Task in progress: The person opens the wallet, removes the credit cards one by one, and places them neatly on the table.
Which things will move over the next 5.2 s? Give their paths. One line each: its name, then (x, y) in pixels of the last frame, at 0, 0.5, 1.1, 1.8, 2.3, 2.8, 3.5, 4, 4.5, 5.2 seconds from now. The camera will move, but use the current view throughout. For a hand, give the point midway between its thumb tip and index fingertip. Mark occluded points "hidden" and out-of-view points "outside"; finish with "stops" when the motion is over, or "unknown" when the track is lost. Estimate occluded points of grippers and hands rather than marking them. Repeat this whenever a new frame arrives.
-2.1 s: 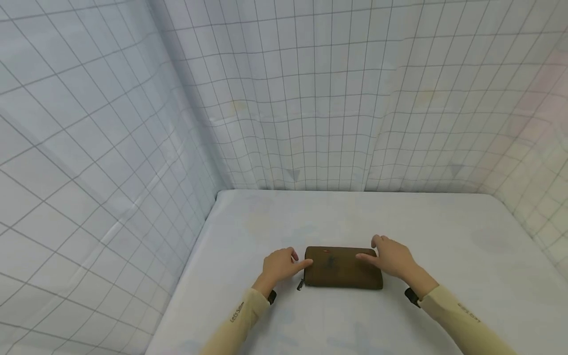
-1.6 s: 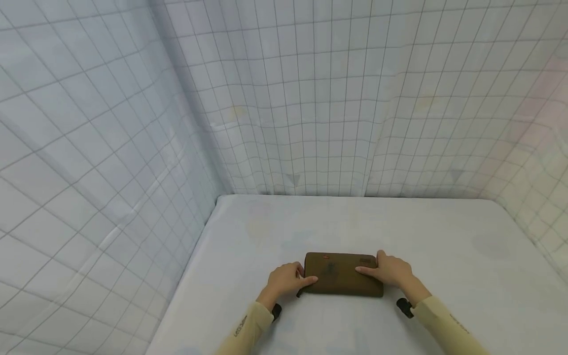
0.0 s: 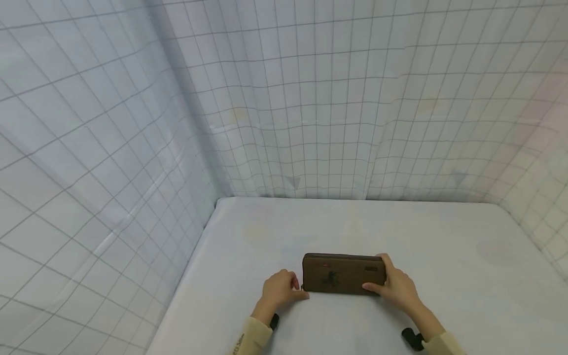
left hand: (293, 293) (293, 291) (293, 293) (290, 292) (291, 287) (291, 283) (290, 283) (287, 284) (287, 281) (287, 270)

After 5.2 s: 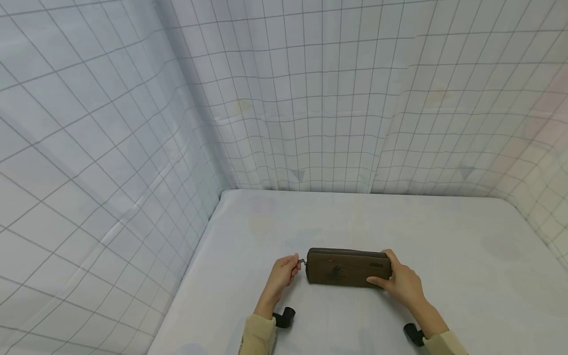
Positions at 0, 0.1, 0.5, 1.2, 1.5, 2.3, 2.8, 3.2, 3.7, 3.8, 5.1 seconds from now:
left hand: (290, 263) (291, 259) (294, 254) (307, 252) (317, 252) (348, 254) (364, 256) (371, 258) (375, 259) (374, 259) (362, 274)

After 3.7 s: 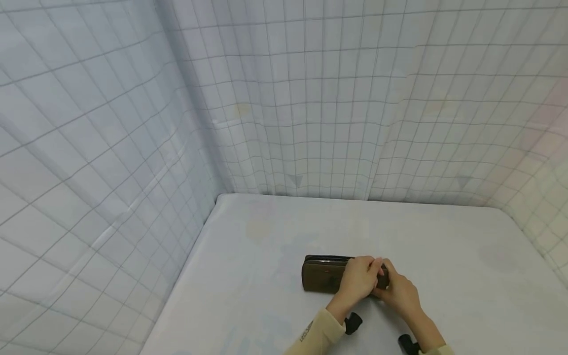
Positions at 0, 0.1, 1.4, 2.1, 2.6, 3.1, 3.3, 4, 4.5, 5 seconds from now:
left hand: (372, 267) (372, 268) (359, 282) (312, 257) (315, 269) (315, 271) stops
right hand: (364, 279) (364, 279) (361, 278) (360, 277) (360, 277) (361, 270) (364, 269) (368, 264) (373, 263) (381, 268)

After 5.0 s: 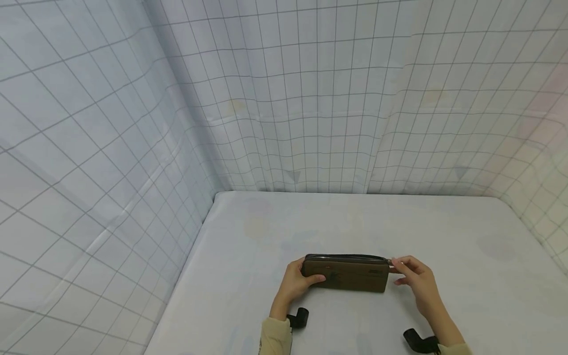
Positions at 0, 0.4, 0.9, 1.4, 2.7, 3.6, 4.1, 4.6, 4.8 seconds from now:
left hand: (315, 270) (315, 271) (315, 270) (315, 269) (315, 270) (315, 270) (315, 267) (306, 256) (306, 256)
right hand: (382, 262) (386, 269) (383, 280) (382, 287) (385, 297) (370, 259) (368, 261) (369, 264) (369, 266)

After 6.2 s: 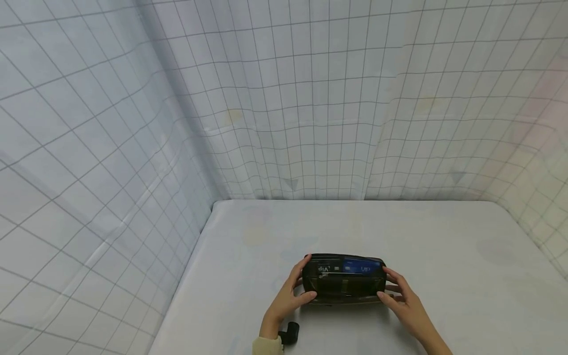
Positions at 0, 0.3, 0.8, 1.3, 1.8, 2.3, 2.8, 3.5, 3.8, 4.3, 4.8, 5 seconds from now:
right hand: (370, 277) (371, 280) (373, 285) (361, 265) (337, 264) (333, 257) (330, 258) stops

